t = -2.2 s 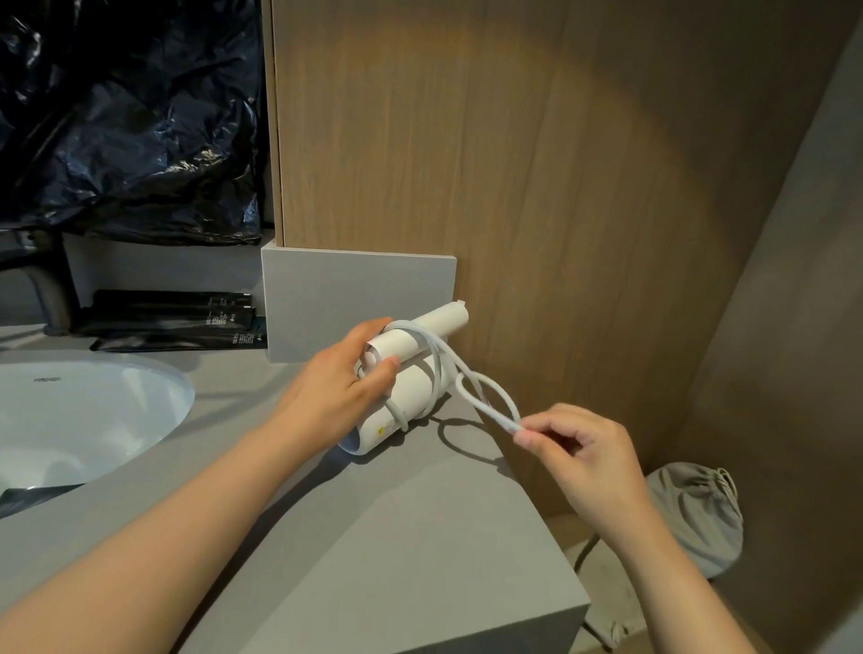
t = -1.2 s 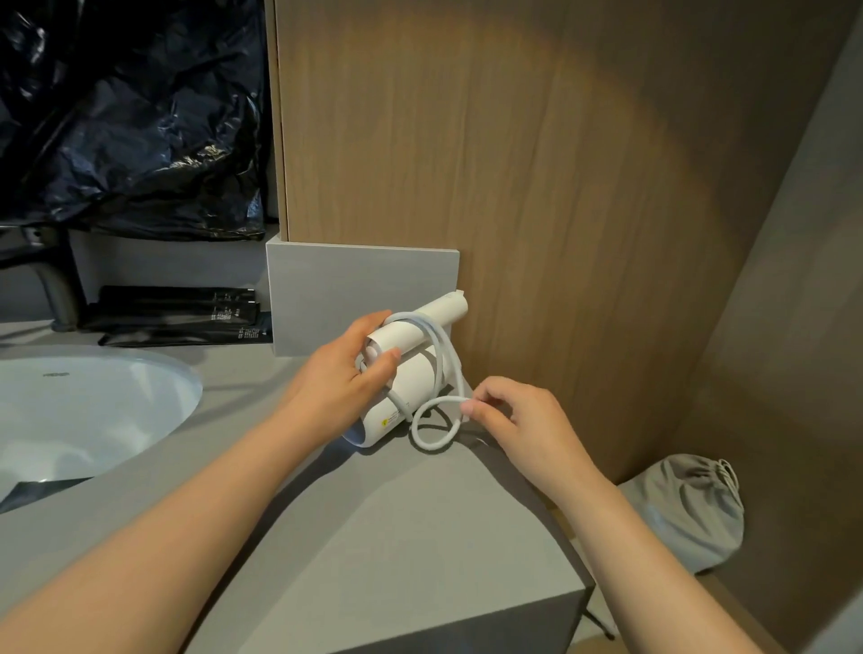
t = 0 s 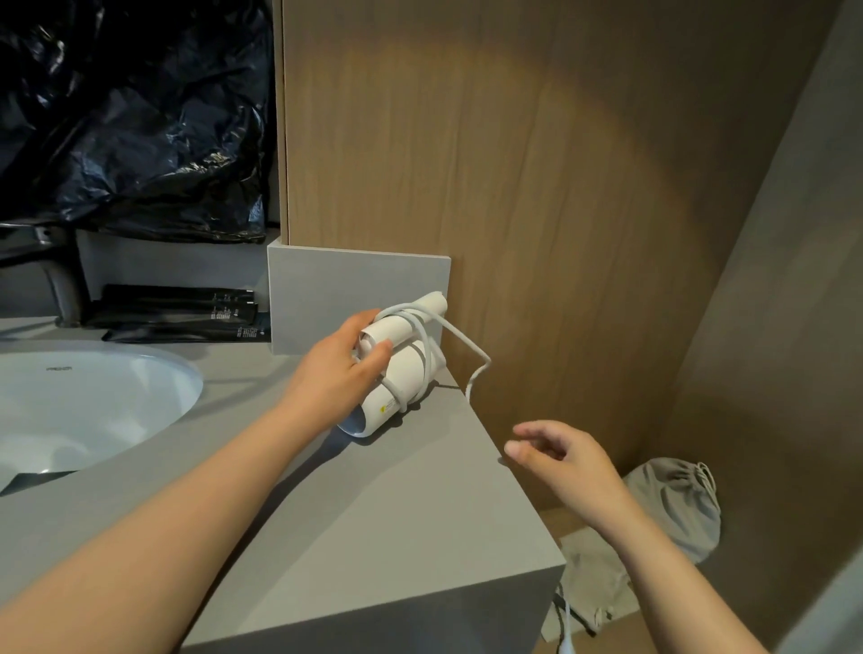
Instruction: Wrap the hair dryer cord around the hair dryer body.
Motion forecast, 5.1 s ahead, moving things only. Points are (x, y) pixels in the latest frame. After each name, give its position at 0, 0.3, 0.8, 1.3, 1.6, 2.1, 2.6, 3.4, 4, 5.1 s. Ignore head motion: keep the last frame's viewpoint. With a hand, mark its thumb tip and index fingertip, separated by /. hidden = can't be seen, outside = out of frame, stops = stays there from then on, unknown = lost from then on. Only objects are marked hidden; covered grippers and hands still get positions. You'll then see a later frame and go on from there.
white hair dryer with cord: (402, 364) (396, 363) (392, 341) (400, 307) (388, 320) (397, 313) (398, 309) (425, 316) (443, 311) (430, 309)
left hand: (384, 338)/(382, 309) (379, 339)/(376, 309) (361, 320)/(362, 291) (341, 294)/(353, 276) (335, 301)/(353, 299) (395, 374)/(366, 283) (393, 344)/(376, 289) (415, 365)/(373, 310) (382, 312)/(396, 315) (384, 323)/(368, 307)
right hand: (506, 442)/(507, 424) (467, 358)/(478, 329) (442, 350)/(430, 381) (436, 332)/(433, 312) (421, 350)/(440, 313) (433, 347)/(448, 308) (445, 344)/(436, 324) (456, 340)/(467, 307) (467, 336)/(466, 330) (472, 332)/(463, 329)

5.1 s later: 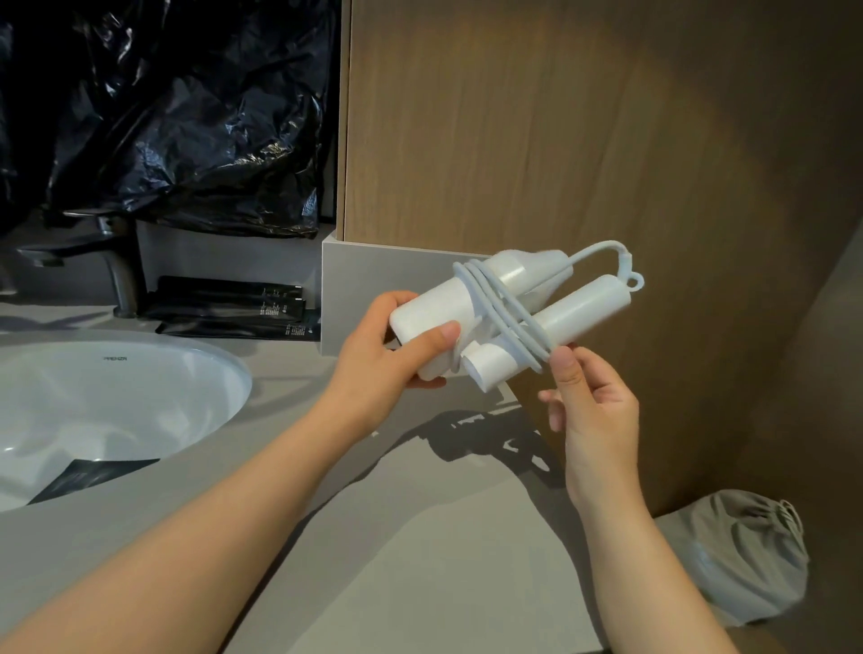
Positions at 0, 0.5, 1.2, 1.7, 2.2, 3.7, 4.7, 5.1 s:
white hair dryer with cord: (507, 317) (515, 330) (501, 321) (517, 328) (506, 284) (513, 296) (510, 290) (506, 298)
left hand: (453, 330)/(433, 311) (512, 421)/(462, 320) (462, 345)/(452, 350) (504, 399)/(483, 345) (458, 317)/(465, 330) (490, 350)/(456, 316) (447, 299)/(447, 301) (479, 326)/(436, 283)
right hand: (559, 347)/(545, 341) (565, 347)/(543, 342) (532, 359)/(537, 333) (547, 346)/(537, 344) (560, 347)/(544, 323) (546, 352)/(532, 327) (537, 366)/(549, 343) (537, 357)/(541, 337)

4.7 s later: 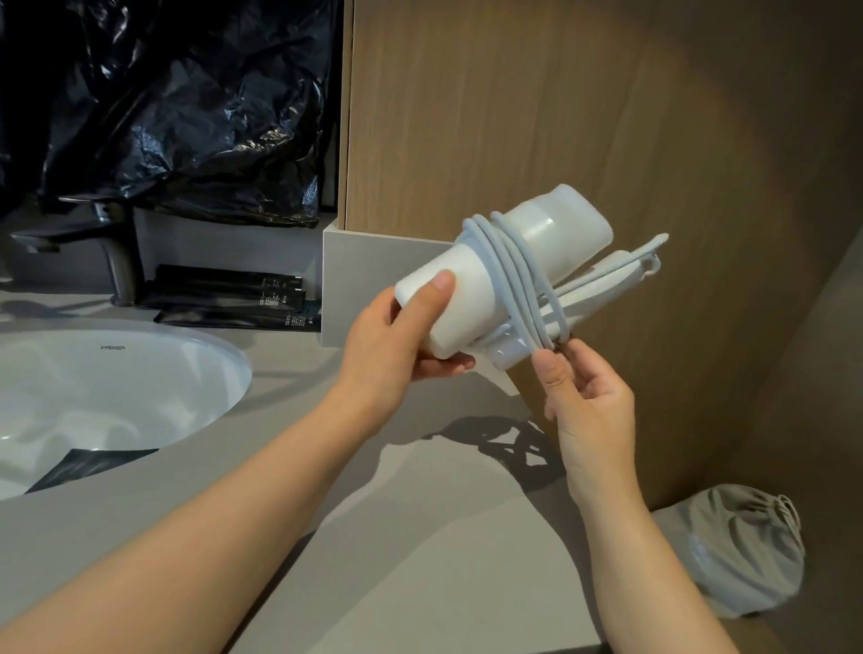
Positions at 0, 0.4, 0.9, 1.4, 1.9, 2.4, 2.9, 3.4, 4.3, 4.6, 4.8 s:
white hair dryer with cord: (516, 281) (512, 289) (511, 300) (519, 312) (521, 313) (522, 289) (522, 307) (496, 363) (468, 431) (459, 448) (453, 445)
left hand: (452, 288)/(451, 291) (485, 316)/(440, 273) (455, 308)/(442, 314) (460, 315)/(451, 324) (487, 351)/(458, 311) (452, 301)/(470, 314) (499, 340)/(461, 328) (458, 357)/(475, 379) (447, 418)/(411, 456) (428, 400)/(424, 452) (425, 399)/(389, 440)
right hand: (543, 358)/(555, 335) (543, 349)/(547, 329) (564, 347)/(555, 315) (559, 348)/(530, 334) (566, 344)/(536, 336) (582, 330)/(519, 340) (557, 345)/(517, 364) (540, 402)/(531, 405) (546, 460)/(531, 454) (537, 454)/(521, 440) (541, 442)/(525, 428)

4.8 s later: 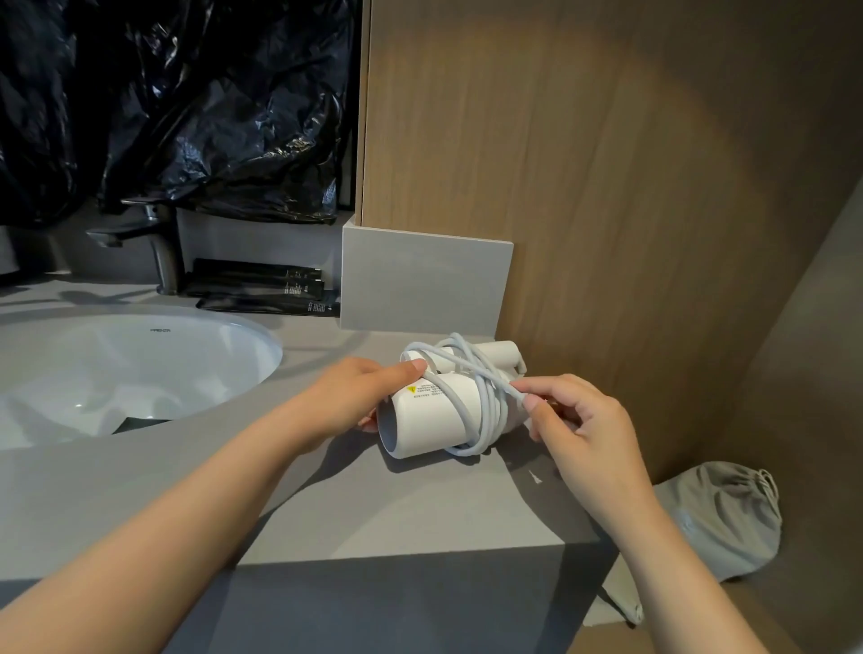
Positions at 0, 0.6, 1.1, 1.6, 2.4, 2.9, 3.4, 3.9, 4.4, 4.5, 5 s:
white hair dryer with cord: (452, 398) (446, 383) (439, 388) (442, 391) (441, 394) (439, 398) (437, 398) (433, 395) (434, 393) (435, 391) (440, 395)
left hand: (430, 362)/(401, 397) (451, 330)/(461, 319) (398, 304)/(406, 309) (401, 331)/(404, 335) (440, 348)/(445, 339) (446, 348)/(455, 340) (448, 347)/(452, 340) (452, 343)/(445, 336) (449, 342)/(443, 335) (438, 345)/(441, 335) (446, 354)/(439, 351)
right hand: (522, 395)/(508, 382) (496, 348)/(491, 341) (467, 336)/(467, 345) (459, 354)/(461, 376) (459, 363)/(467, 378) (449, 353)/(469, 374) (449, 346)/(466, 362) (450, 348)/(475, 354) (460, 353)/(466, 353) stops

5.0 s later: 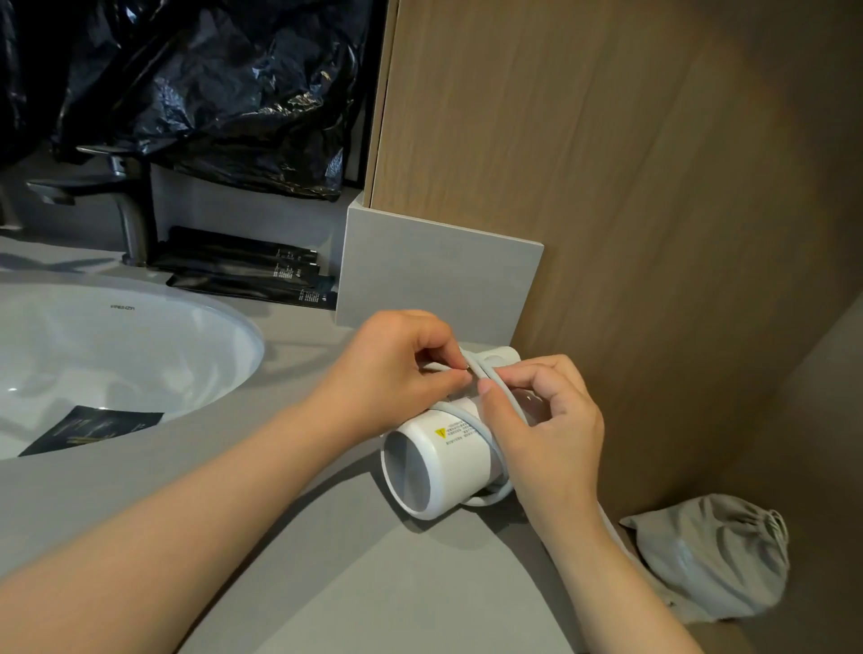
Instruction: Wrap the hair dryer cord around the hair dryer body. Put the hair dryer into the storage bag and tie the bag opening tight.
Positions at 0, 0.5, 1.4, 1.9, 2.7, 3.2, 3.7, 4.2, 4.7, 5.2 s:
white hair dryer with cord: (461, 442) (459, 433) (459, 434) (463, 430) (462, 429) (458, 428) (471, 421) stops
beige drawstring cloth bag: hidden hidden hidden hidden (633, 629) (633, 629) (633, 629) (633, 629) (635, 595) (653, 611)
left hand: (465, 379)/(458, 375) (433, 369)/(435, 359) (429, 379)/(431, 359) (431, 380)/(445, 359) (414, 381)/(435, 362) (427, 374)/(453, 353) (730, 615)/(741, 581) outside outside/(636, 633) (662, 631)/(652, 619)
right hand: (482, 382)/(489, 381) (510, 366)/(495, 348) (532, 338)/(516, 332) (583, 338)/(574, 344) (536, 443)/(533, 430) (537, 460)/(536, 397) outside/(797, 640) outside outside outside

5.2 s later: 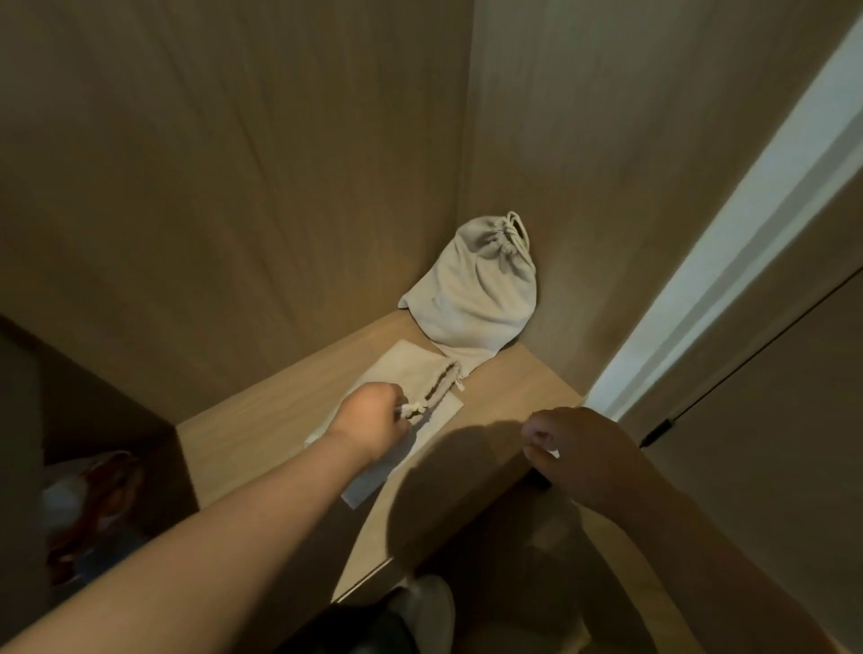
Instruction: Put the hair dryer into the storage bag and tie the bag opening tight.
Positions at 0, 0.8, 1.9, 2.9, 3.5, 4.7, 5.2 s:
beige drawstring cloth bag: (402, 398) outside hidden hidden hidden hidden hidden
right hand: (526, 440)/(526, 443) (669, 598)/(663, 522) unknown

